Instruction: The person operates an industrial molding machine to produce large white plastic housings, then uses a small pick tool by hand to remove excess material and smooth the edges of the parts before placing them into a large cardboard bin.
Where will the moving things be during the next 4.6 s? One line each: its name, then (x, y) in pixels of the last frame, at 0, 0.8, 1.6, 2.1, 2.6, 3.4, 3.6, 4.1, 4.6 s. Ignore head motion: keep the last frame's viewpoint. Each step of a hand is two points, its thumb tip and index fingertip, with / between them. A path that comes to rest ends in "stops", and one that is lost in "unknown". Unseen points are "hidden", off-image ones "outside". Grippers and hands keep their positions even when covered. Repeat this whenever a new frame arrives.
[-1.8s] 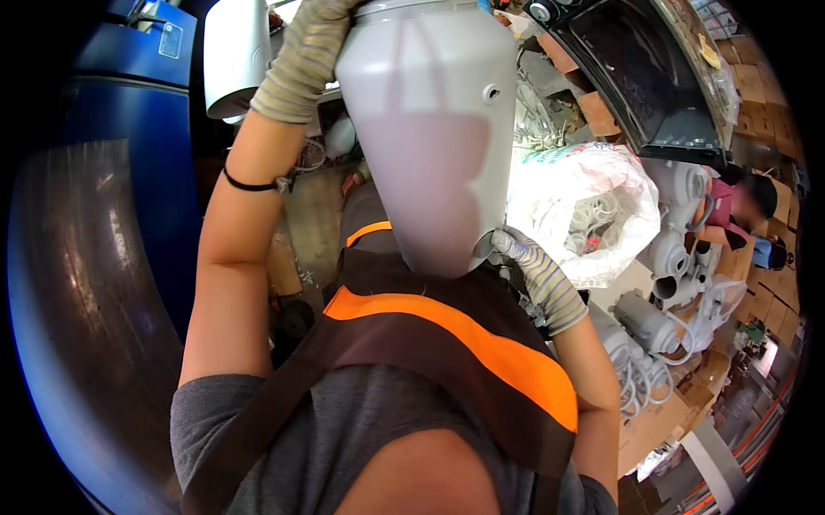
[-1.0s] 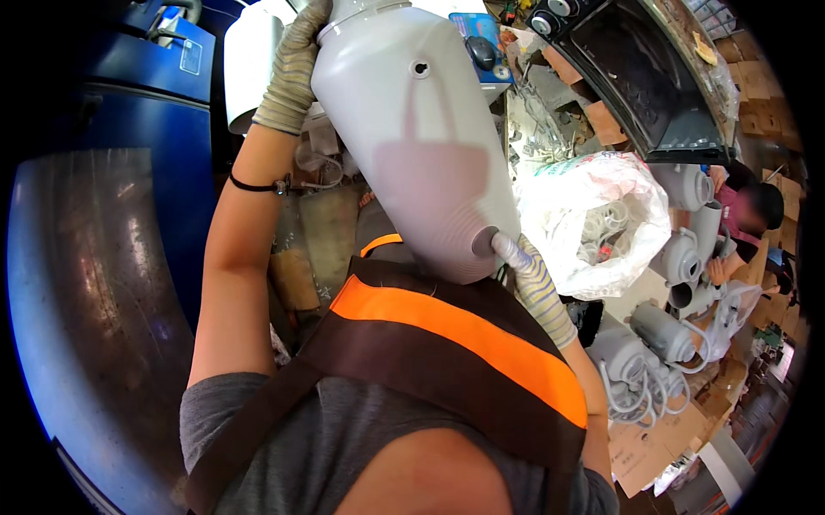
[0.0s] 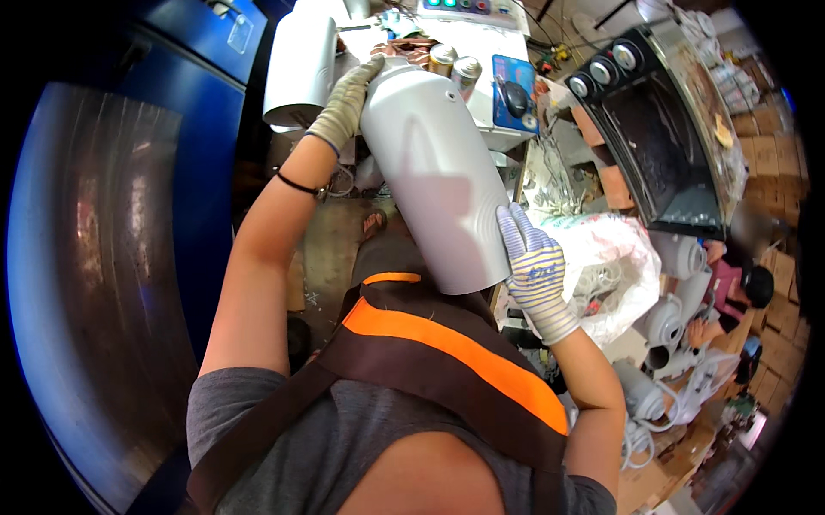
white plastic housing: (436, 178) (408, 158) (311, 71) (299, 69) (304, 63) stops
white plastic housing: (299, 67) (280, 63) (234, 230) (235, 221) (241, 228) (345, 232) (380, 241) (596, 356) (602, 373)
left hand: (383, 59)/(389, 69) (285, 78)/(297, 81) (249, 258)/(259, 260) (252, 250)/(261, 251) (261, 251)/(274, 255) (288, 205)/(300, 210) (374, 112)/(388, 122) (610, 317)/(636, 292) (627, 348)/(657, 332)
right hand: (513, 252)/(504, 210) (514, 234)/(517, 224) (369, 121)/(374, 100) (357, 121)/(366, 93) (369, 106)/(373, 101) (408, 272)/(413, 245) (427, 312)/(440, 284) (457, 477)/(454, 477) (441, 454)/(441, 450)

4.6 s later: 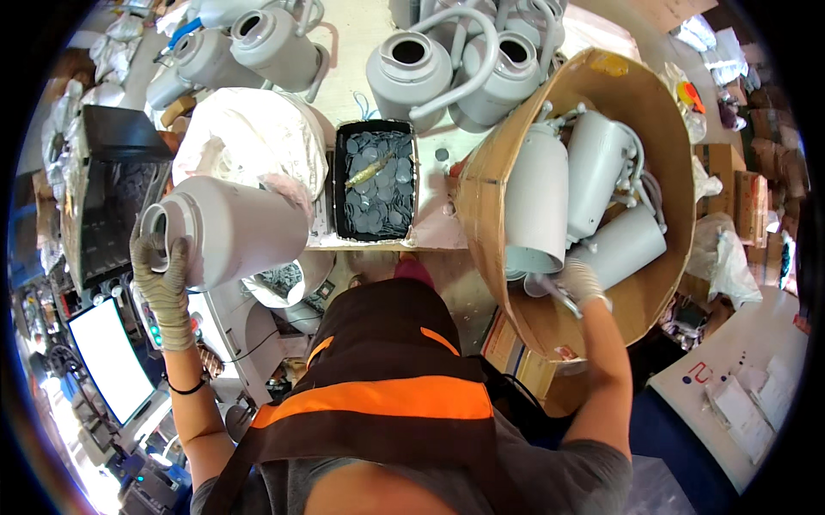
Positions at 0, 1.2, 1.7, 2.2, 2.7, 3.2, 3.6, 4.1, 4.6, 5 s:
white plastic housing: (229, 229) (210, 246) (178, 228) (223, 233) (215, 223) (205, 220) outside (322, 58) stops
white plastic housing: (535, 200) (535, 200) (535, 200) (535, 200) (535, 200) (535, 200) (535, 200) (535, 200) (594, 188) (320, 161)
curved grey plastic handle: (557, 291) (206, 149) (190, 147) (244, 101) (253, 107) (274, 47) (291, 24) outside stops
left hand: (180, 240)/(151, 214) (216, 277)/(185, 261) (153, 243)/(160, 222) (194, 205)/(211, 199) (197, 225)/(198, 203) (173, 207)/(181, 190) (211, 199)/(202, 175) (439, 188)/(442, 180) (614, 77)/(600, 55) (54, 199)/(64, 108)
right hand: (558, 271)/(556, 267) (206, 145)/(216, 158) (197, 280)/(167, 224) (211, 240)/(212, 228) (205, 218)/(207, 206) (201, 205)/(200, 199) outside (595, 223)/(594, 210) (571, 318)/(579, 295) (498, 149)/(491, 148)

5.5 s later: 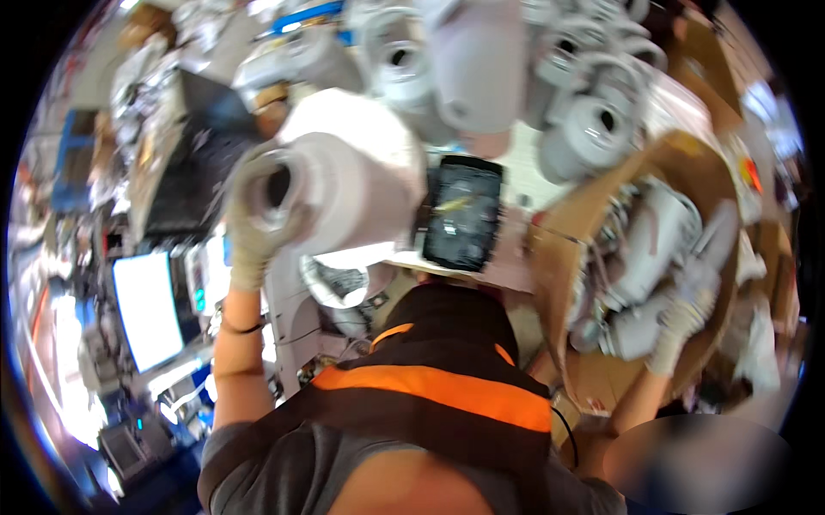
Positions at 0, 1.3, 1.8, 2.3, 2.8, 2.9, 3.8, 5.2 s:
white plastic housing: (333, 193) (315, 211) (319, 198) (350, 250) (300, 241) (279, 144) hidden hidden
curved grey plastic handle: (712, 245) (297, 109) (240, 126) (209, 141) (172, 156) (169, 61) hidden hidden
blue sliding machine door with window: (186, 433) (186, 433) (186, 433) (186, 433) (186, 433) (186, 433) outside outside
left hand: (306, 206)/(276, 161) (320, 246)/(292, 216) (282, 176)/(303, 165) (254, 237)/(263, 213) (209, 225)/(223, 192) (161, 206)/(143, 182) (179, 484)/(183, 493) outside
right hand: (714, 274)/(707, 251) (356, 133)/(367, 145) (309, 236)/(298, 190) (321, 307)/(331, 272) (263, 269)/(257, 221) (206, 160)/(200, 98) (305, 112)/(303, 94) outside

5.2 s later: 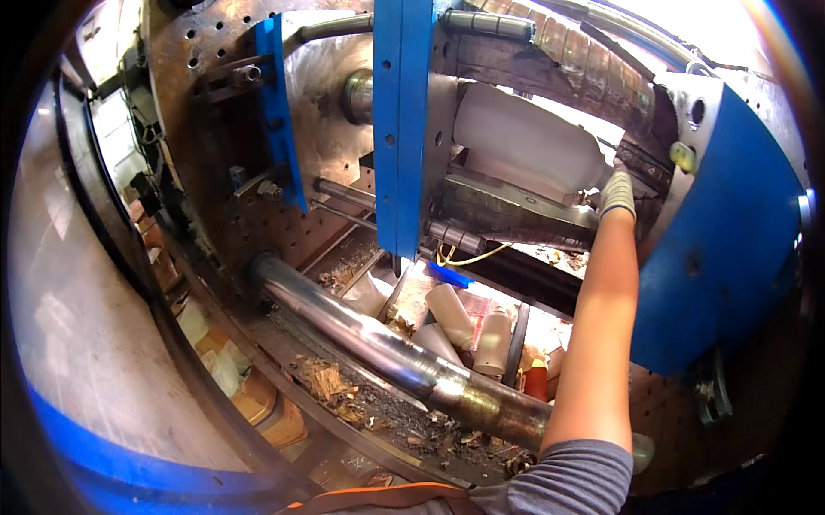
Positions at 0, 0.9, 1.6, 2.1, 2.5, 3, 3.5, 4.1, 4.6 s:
white plastic housing: (528, 142) outside hidden hidden hidden hidden hidden hidden hidden
blue sliding machine door with window: (103, 335) (187, 494) hidden hidden hidden hidden hidden hidden hidden

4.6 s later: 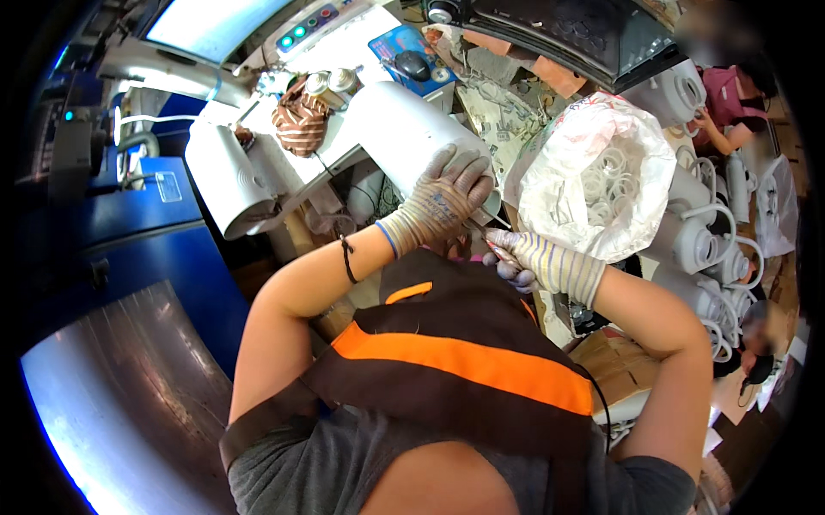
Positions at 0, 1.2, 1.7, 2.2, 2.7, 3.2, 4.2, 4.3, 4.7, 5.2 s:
white plastic housing: (419, 144) (469, 107) (585, 190) (597, 196) (570, 187) (502, 145) (399, 191) (400, 192) (398, 198) (396, 201)
small trimming knife: (492, 245) (611, 198) (628, 158) (619, 181) (623, 180) (596, 208) stops
small grey round patch: hidden hidden hidden hidden hidden hidden (467, 247) (473, 252) (471, 260) (484, 259)
left hand: (475, 213)/(490, 183) (478, 146)/(479, 113) (569, 224)/(598, 175) (586, 218)/(586, 213) (600, 229)/(601, 220) (493, 132)/(458, 113) (298, 97)/(312, 91) (300, 96)/(311, 90) (296, 98)/(324, 92) (289, 97)/(303, 87)
right hand: (488, 230)/(492, 258) (610, 194)/(612, 196) (630, 158)/(631, 152) (633, 198)/(639, 184) (627, 186)/(642, 178) (600, 84)/(595, 83) (480, 235)/(475, 235) (484, 238)/(479, 239) (478, 250)/(476, 249) (487, 248)/(491, 241)

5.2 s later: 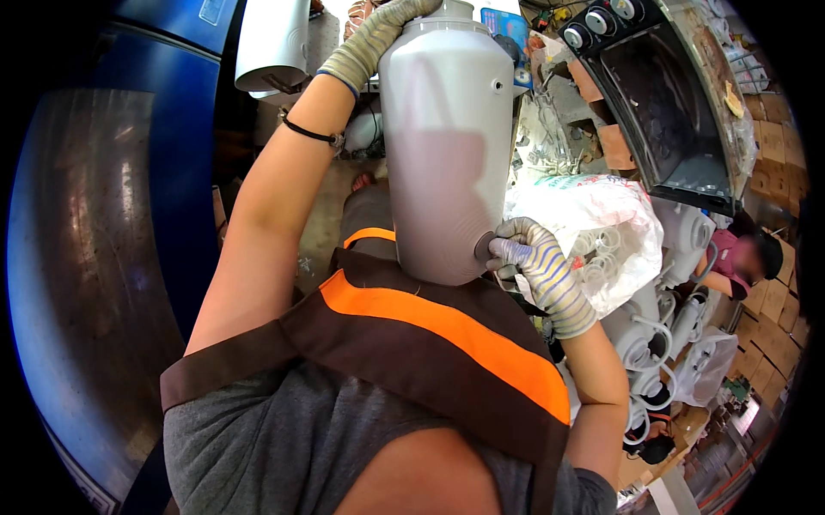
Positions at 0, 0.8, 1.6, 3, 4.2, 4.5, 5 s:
white plastic housing: (273, 41) (273, 41) (273, 41) (273, 41) (273, 41) (269, 27) (194, 95)
white plastic housing: (446, 148) (421, 141) (415, 150) (400, 126) (403, 127) (420, 145) (355, 5)
small grey round patch: (486, 247) (498, 239) (481, 247) (471, 246) (491, 185) hidden hidden
left hand: outside outside outside/(426, 8) outside (299, 18)/(332, 17) (278, 63)/(284, 70) (220, 157)/(213, 139)
right hand: (497, 239)/(499, 235) (506, 244)/(498, 232) (492, 246)/(489, 236) (485, 234)/(470, 221) (521, 230)/(537, 177) (495, 201)/(506, 175) (390, 51)/(397, 42)

